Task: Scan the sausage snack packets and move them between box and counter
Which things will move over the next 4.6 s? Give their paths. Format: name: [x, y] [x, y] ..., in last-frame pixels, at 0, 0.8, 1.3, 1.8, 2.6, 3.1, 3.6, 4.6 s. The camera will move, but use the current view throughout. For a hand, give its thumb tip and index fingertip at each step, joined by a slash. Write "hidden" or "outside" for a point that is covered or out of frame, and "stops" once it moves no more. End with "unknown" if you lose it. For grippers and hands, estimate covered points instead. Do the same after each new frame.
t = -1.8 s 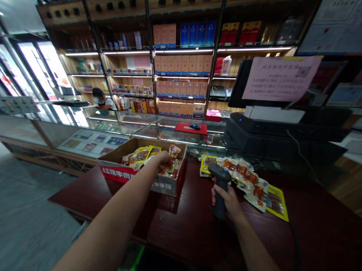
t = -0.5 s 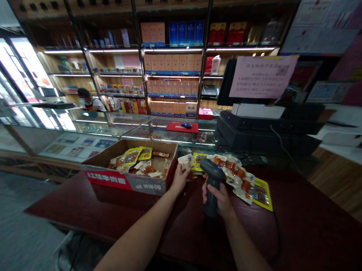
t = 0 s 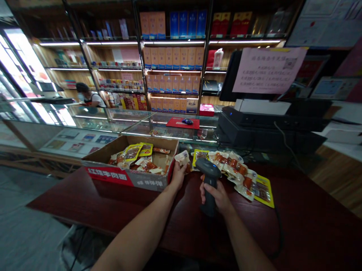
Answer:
black handheld barcode scanner: [210, 180] [217, 178] [266, 186] [281, 196] [218, 182] [211, 179] [211, 181] [208, 186]
white sausage snack packet: [183, 161] [188, 162] [235, 172] [241, 184] [251, 203] stops
yellow snack packet: [131, 153] [131, 153] [131, 153] [131, 153] [132, 153] [133, 154] [138, 129] [187, 155]
left hand: [188, 163]/[184, 158] [194, 166]/[191, 161] [244, 183]/[237, 171] unknown
right hand: [203, 184]/[202, 179] [211, 179]/[209, 175] [255, 184]/[253, 193] [271, 192]/[268, 204] [210, 181]/[208, 177] [204, 179]/[204, 175] [205, 181]/[204, 176] [201, 188]/[201, 184]

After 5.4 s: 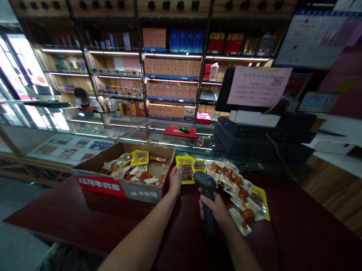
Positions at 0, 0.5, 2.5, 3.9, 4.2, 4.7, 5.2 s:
black handheld barcode scanner: [207, 193] [218, 184] [204, 190] [214, 190] [216, 189] [210, 195] [207, 200]
yellow snack packet: [140, 157] [140, 157] [144, 139] [193, 182] [198, 176] [185, 168] [185, 167]
left hand: [182, 167]/[182, 164] [186, 167]/[184, 158] [141, 137]/[143, 137] [186, 171]/[191, 168] [187, 173]/[196, 176] [184, 170]/[184, 169] [182, 169]/[182, 168]
right hand: [201, 195]/[200, 191] [211, 183]/[210, 180] [199, 192]/[196, 187] [208, 193]/[207, 187] [209, 189]/[208, 184] [207, 194]/[203, 192] [201, 199]/[201, 200]

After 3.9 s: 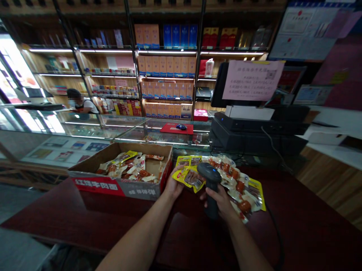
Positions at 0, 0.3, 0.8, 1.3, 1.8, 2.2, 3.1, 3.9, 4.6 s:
black handheld barcode scanner: [211, 184] [213, 184] [207, 189] [204, 194] [215, 181] [219, 174] [201, 183] [202, 183] [208, 182]
yellow snack packet: [190, 178] [195, 171] [181, 165] [181, 164] [187, 165] [196, 163] stops
white sausage snack packet: hidden hidden hidden hidden hidden hidden [136, 167] [154, 152] [180, 163]
left hand: [182, 167]/[188, 164] [184, 169]/[193, 172] [181, 167]/[181, 166] [179, 166]/[179, 165] [184, 165]/[184, 165] [194, 161]/[192, 162] [139, 167]/[143, 162] [159, 147]/[163, 152] [185, 168]/[184, 162]
right hand: [205, 187]/[203, 182] [205, 184]/[205, 178] [203, 189]/[200, 187] [198, 193]/[198, 194] [209, 179]/[207, 180] [213, 172]/[211, 173] [195, 182]/[194, 180] [197, 184]/[195, 179] [204, 186]/[200, 180]

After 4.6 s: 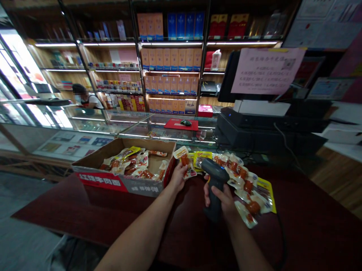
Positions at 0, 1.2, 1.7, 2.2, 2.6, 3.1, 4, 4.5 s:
black handheld barcode scanner: [215, 182] [199, 198] [200, 194] [214, 181] [223, 177] [212, 180] [210, 184] [212, 183]
white sausage snack packet: [185, 161] hidden hidden hidden [193, 164] [189, 162] [189, 162] hidden
white sausage snack packet: [163, 170] [163, 170] [163, 170] [163, 170] [163, 170] [163, 162] [162, 146] [187, 170]
right hand: [211, 186]/[207, 179] [192, 203]/[192, 199] [194, 200]/[193, 195] [208, 181]/[205, 178] [217, 174]/[214, 174] [206, 180]/[203, 177] [205, 186]/[201, 180] [207, 187]/[203, 180]

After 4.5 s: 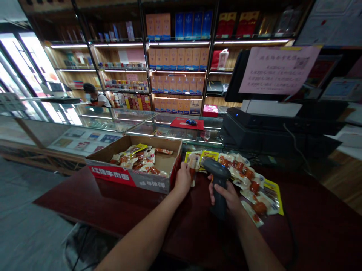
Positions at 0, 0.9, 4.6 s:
white sausage snack packet: [193, 167] [189, 167] [202, 162]

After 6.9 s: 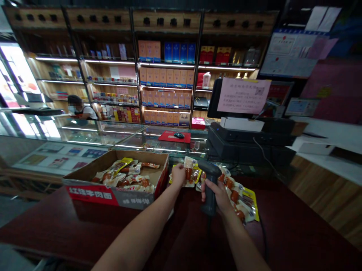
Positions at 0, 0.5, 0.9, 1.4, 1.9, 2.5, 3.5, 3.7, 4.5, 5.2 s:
black handheld barcode scanner: [210, 181] [219, 182] [204, 188] [200, 194] [200, 193] [202, 193] [199, 196] [200, 195] [209, 184] [210, 186]
white sausage snack packet: [150, 166] [150, 166] [150, 166] [151, 168] [161, 170] [179, 176] [176, 175] [175, 175] [179, 169] [181, 170]
left hand: [186, 169]/[187, 167] [188, 166]/[188, 162] [172, 159]/[172, 157] [144, 175]/[151, 167] unknown
right hand: [205, 179]/[204, 179] [213, 179]/[211, 179] [198, 187]/[197, 186] [194, 194]/[193, 190] [195, 195]/[193, 191] [198, 195]/[195, 190] [194, 198]/[193, 196] [194, 197]/[193, 194] [204, 182]/[202, 184] [204, 184]/[202, 183]

